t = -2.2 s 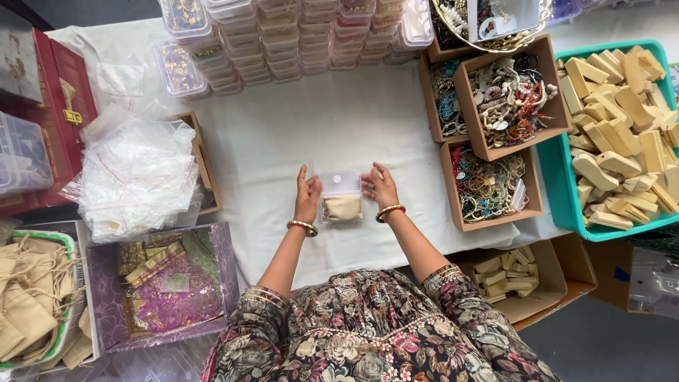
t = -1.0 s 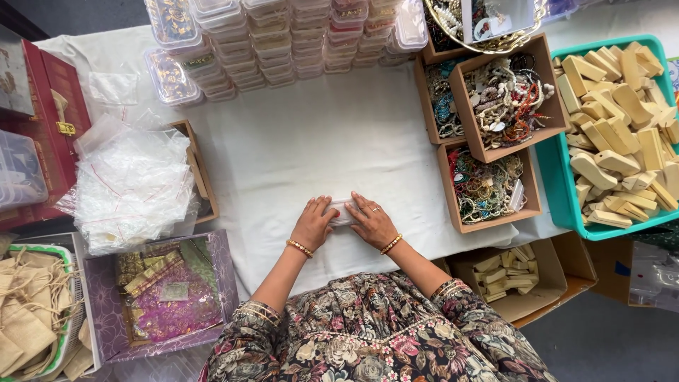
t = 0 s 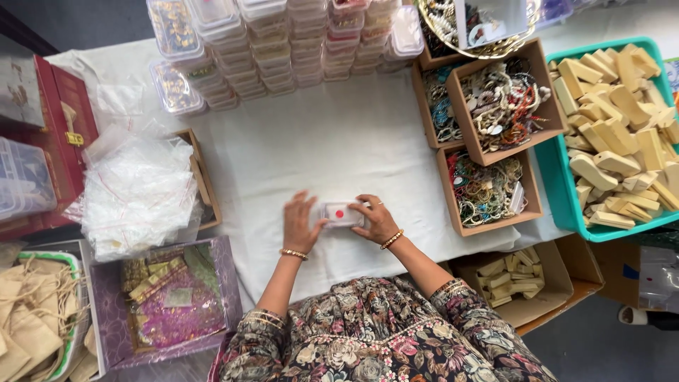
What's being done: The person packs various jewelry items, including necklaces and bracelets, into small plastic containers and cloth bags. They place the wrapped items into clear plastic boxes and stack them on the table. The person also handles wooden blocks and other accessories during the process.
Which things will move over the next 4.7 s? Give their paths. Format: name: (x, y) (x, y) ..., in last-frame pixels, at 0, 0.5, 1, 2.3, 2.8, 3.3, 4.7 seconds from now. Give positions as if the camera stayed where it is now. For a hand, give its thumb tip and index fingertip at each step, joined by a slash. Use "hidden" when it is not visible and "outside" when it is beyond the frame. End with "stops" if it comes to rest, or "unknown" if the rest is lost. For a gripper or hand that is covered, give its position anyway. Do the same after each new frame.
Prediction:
small clear plastic box with red sticker: (343, 214) (413, 49) (409, 22) (404, 20) stops
left hand: (330, 224)/(320, 201) (301, 208)/(288, 189) (302, 209)/(290, 191) (304, 208)/(291, 190) (300, 208)/(288, 190) (292, 216)/(280, 196) (449, 204)/(441, 178)
right hand: (353, 229)/(349, 205) (399, 66)/(428, 54) (388, 43)/(426, 23) (398, 88)/(399, 67) (369, 151)/(370, 125) (411, 163)/(411, 154) (492, 170)/(495, 159)

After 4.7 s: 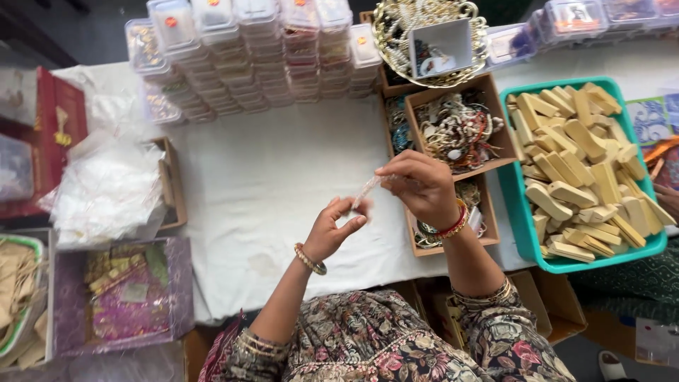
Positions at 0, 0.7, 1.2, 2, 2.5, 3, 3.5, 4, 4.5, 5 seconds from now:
pale pink bead necklace: (364, 192) (312, 219) (325, 204) (335, 222) (343, 220) (286, 241) (301, 242) (301, 242) (284, 237) (290, 233)
left hand: (362, 218)/(360, 194) (268, 237)/(278, 237) (265, 239)/(274, 249) (287, 234)/(294, 242) (283, 239)/(295, 251) (272, 231)/(282, 229) (296, 239)/(306, 243) (292, 238)/(301, 243) (269, 233)/(279, 231) (291, 250)/(292, 226)
right hand: (382, 185)/(380, 174) (346, 201)/(342, 194) (285, 229)/(283, 224) (293, 247)/(290, 241) (307, 249)/(305, 236) (302, 259)/(293, 251) (301, 239)/(300, 229) (306, 234)/(302, 231) (303, 249)/(299, 243) (294, 248)/(293, 243)

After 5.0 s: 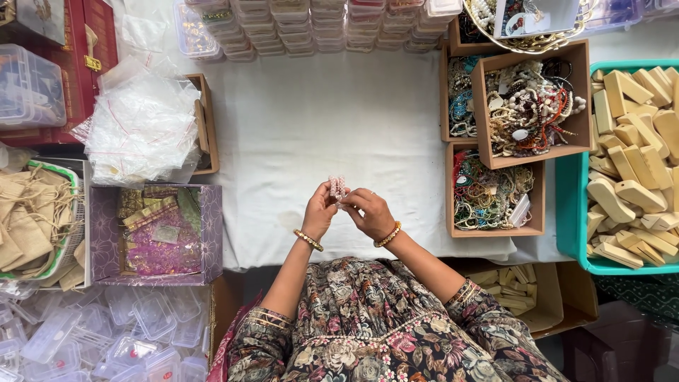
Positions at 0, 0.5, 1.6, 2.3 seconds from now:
pale pink bead necklace: (338, 190) (346, 202) (345, 193) (346, 194)
left hand: (336, 207)/(340, 182) (346, 215)/(355, 200) (336, 198)/(324, 174) (341, 194)/(333, 177)
right hand: (343, 207)/(344, 202) (347, 203)/(335, 190) (354, 201)/(354, 175) (352, 191)/(348, 185)

